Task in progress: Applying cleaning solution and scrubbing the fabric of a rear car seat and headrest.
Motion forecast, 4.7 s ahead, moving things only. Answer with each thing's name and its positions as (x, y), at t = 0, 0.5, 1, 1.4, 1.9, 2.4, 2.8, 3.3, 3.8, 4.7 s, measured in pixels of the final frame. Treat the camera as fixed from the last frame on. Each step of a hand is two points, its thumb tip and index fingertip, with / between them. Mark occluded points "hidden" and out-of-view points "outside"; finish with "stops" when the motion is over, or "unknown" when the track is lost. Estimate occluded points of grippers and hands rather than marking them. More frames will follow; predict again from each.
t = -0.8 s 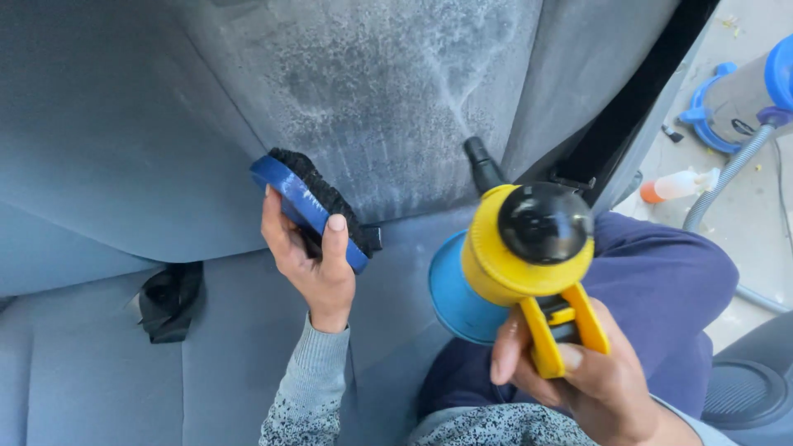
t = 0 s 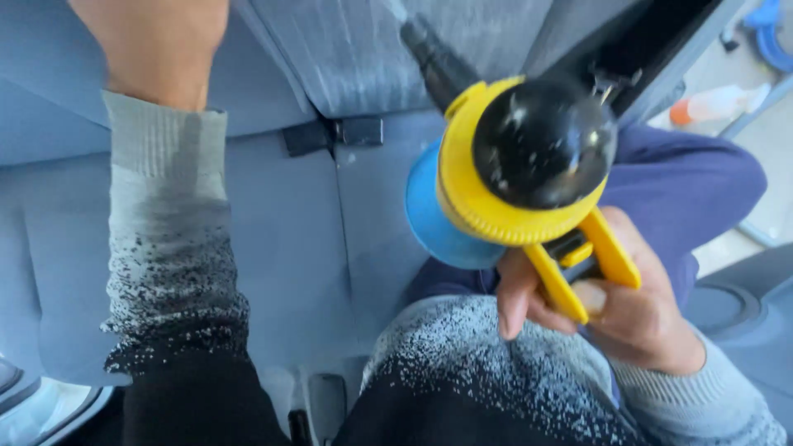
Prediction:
blue scrub brush: (290, 51) (274, 4) outside outside (439, 79) (482, 105) (510, 125) (483, 168) (472, 55) (411, 88)
yellow and blue pump sprayer: (511, 180) (544, 239) (604, 197) (634, 260) (622, 244) (645, 260) (667, 274) (689, 273) (677, 224) (628, 208)
right hand: (601, 293)/(516, 242) (559, 336)/(547, 324) (611, 315)/(610, 306) (769, 233)/(756, 224) (702, 286)/(696, 273) (650, 316)/(649, 304) (677, 334)/(674, 323) (699, 331)/(684, 314) (705, 353)/(688, 332) (659, 326)/(634, 309)

